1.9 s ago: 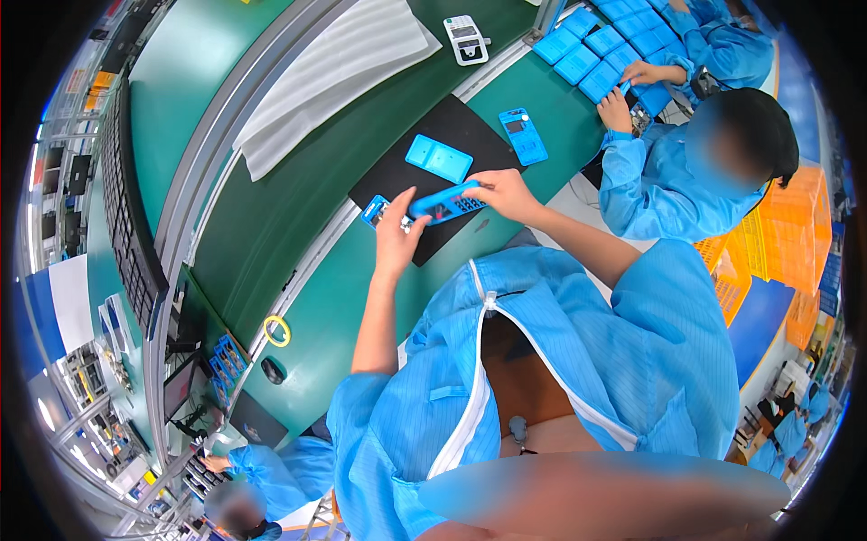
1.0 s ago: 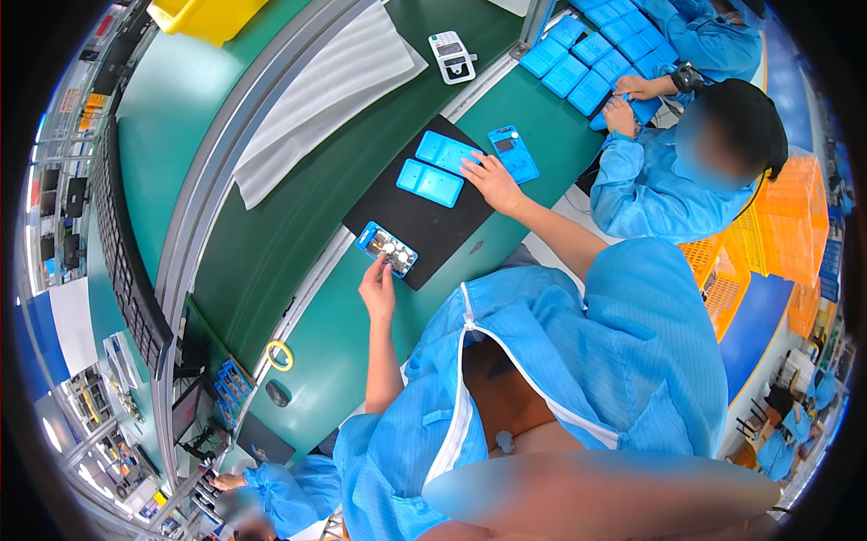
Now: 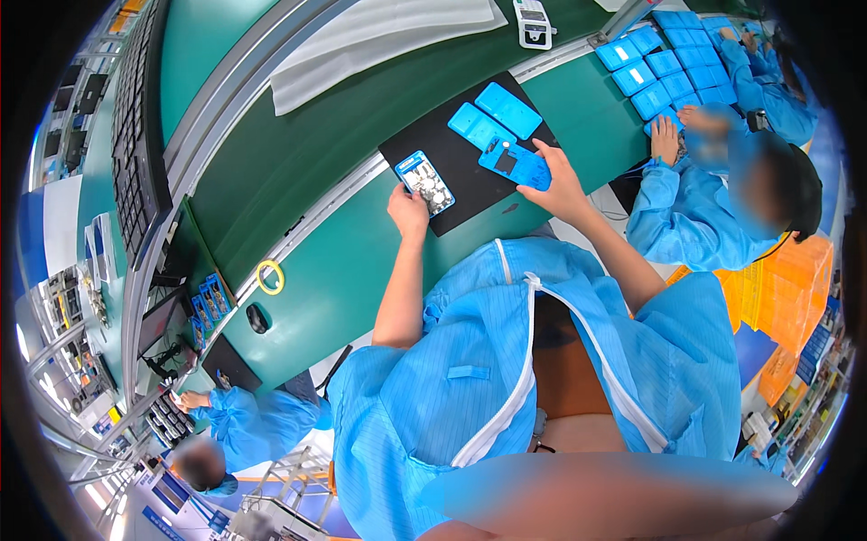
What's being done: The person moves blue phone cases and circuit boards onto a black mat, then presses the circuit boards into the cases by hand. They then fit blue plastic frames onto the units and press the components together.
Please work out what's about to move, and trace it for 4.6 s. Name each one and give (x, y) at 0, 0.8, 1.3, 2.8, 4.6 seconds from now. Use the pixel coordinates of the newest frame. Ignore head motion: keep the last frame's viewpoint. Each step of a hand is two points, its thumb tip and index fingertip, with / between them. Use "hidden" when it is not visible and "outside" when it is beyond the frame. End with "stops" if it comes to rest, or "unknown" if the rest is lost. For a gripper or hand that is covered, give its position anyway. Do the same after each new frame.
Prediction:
blue plastic back frame: (516, 164) (481, 174) (439, 165) (440, 179) (441, 184)
left hand: (417, 193)/(401, 183) (486, 222)/(462, 180) (452, 214)/(445, 202) (421, 168)/(414, 156) (423, 191)/(418, 178)
right hand: (524, 189)/(537, 140) (500, 198)/(498, 129) (449, 186)/(452, 148) (454, 194)/(462, 171) (453, 182)/(451, 168)

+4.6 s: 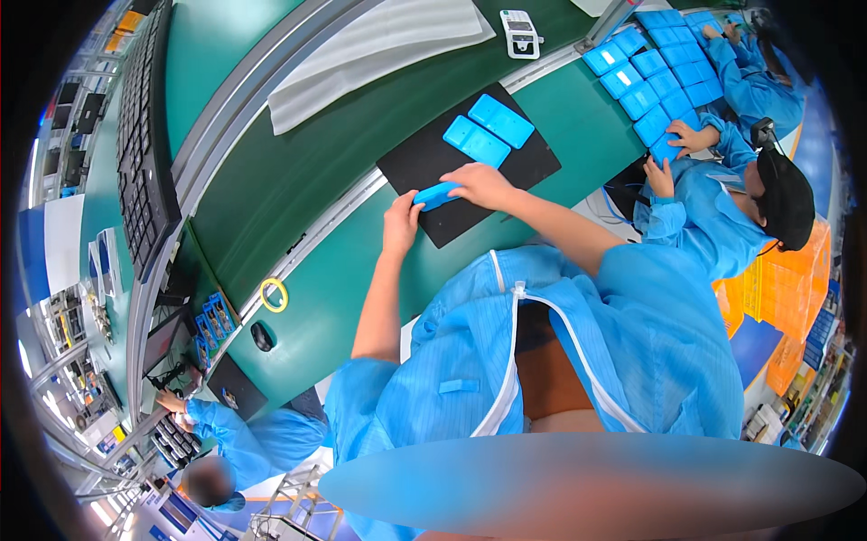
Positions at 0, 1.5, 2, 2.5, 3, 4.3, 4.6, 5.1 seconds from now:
blue phone body with circuit board: (439, 196) (446, 205) (443, 208) (455, 204) (464, 181) (465, 227) (456, 186) (456, 172)
blue plastic back frame: (439, 196) (446, 204) (443, 205) (454, 202) (460, 180) (455, 227) (449, 186) (452, 174)
left hand: (421, 203)/(416, 191) (433, 218)/(426, 205) (434, 216)/(425, 203) (432, 220)/(425, 206) (452, 195)/(453, 174) (439, 237)/(438, 218) (428, 207)/(432, 187) (443, 198)/(449, 181)
right hand: (450, 193)/(447, 180) (470, 199)/(462, 190) (452, 207)/(447, 194) (480, 199)/(473, 188) (471, 188)/(470, 173) (473, 235)/(460, 213) (470, 207)/(459, 191) (485, 198)/(471, 188)

